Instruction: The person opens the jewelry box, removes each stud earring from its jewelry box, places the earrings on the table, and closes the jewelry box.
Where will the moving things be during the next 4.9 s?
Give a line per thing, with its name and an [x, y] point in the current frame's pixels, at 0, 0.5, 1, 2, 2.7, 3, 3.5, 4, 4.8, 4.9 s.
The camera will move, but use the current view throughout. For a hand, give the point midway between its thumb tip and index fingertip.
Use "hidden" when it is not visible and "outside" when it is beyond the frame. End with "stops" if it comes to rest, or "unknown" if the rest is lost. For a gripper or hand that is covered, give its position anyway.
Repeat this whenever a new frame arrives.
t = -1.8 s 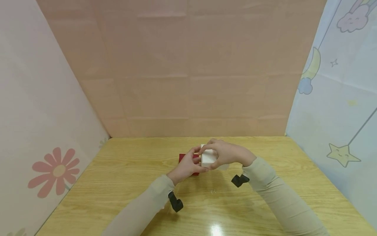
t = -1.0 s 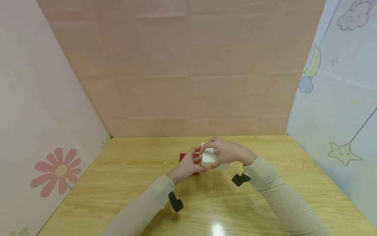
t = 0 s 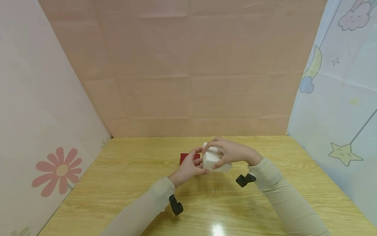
white jewelry box base with black insert: [209, 165] [211, 158] [209, 155] [208, 155] [205, 158] [201, 175] [198, 186] stops
white jewelry box lid with flower print: [215, 156] [217, 148] [231, 143] [235, 164] stops
white flower stud earring: hidden hidden [215, 153] [213, 153] [211, 156] [208, 174] [203, 185] stops
white flower stud earring: hidden [204, 153] [200, 151] [199, 151] [196, 154] [194, 169] [191, 180] [190, 180] stops
left hand: [210, 160] [208, 160] [203, 158] [202, 159] [200, 162] [196, 177] [192, 187] [193, 186] [192, 189] [192, 190]
right hand: [211, 162] [214, 153] [227, 147] [230, 168] [231, 157] [230, 157] [230, 157] [231, 158] [228, 159] [227, 159]

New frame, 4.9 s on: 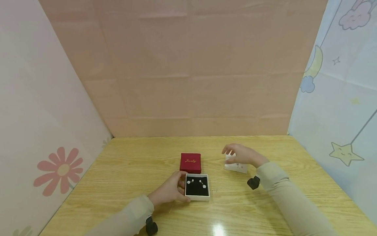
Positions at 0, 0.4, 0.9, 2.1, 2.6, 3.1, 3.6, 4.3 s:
white flower stud earring: [203, 185] [203, 185] [203, 185] hidden hidden [207, 167] [216, 179] [216, 186]
right hand: [227, 159] [222, 162] [204, 180] [203, 184] [203, 183] [209, 170] [218, 179] [219, 188]

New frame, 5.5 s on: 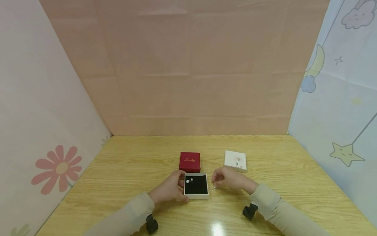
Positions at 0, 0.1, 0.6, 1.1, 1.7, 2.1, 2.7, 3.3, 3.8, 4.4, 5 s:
white flower stud earring: [189, 181] [189, 181] [189, 181] [189, 181] [189, 181] [189, 181] [189, 181] [188, 181] [189, 182] [205, 162] [216, 179]
right hand: [217, 186] [215, 184] [200, 179] [196, 182] [196, 183] [196, 184] [195, 184] [195, 184] [195, 183] [209, 165] [221, 179]

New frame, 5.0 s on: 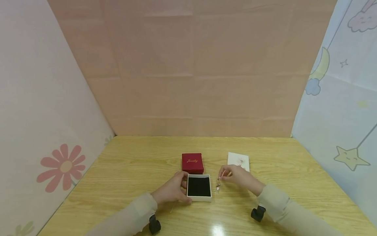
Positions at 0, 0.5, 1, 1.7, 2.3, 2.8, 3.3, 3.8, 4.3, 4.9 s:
white jewelry box base with black insert: [199, 187] [199, 187] [199, 187] [199, 187] [199, 187] [203, 188] [209, 167] [212, 161] stops
left hand: [194, 191] [194, 191] [194, 191] [194, 191] [194, 191] [198, 190] [203, 168] [206, 163] stops
right hand: [223, 181] [224, 183] [226, 184] [226, 185] [224, 177] [225, 177] [226, 178] [228, 177] [230, 160] [236, 166]

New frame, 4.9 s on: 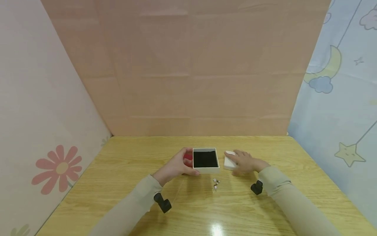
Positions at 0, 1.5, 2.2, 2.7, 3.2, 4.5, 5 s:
white jewelry box base with black insert: [206, 161] [207, 170] [208, 171] [208, 172] [211, 168] [214, 167] [215, 169]
white jewelry box lid with flower print: [234, 161] [208, 157] [209, 159] [209, 160] [212, 156] [216, 158] [217, 160]
left hand: [200, 162] [202, 162] [203, 163] [203, 160] [206, 157] [213, 161] [212, 164]
right hand: [232, 165] [205, 161] [207, 165] [208, 167] [211, 164] [216, 163] [216, 165]

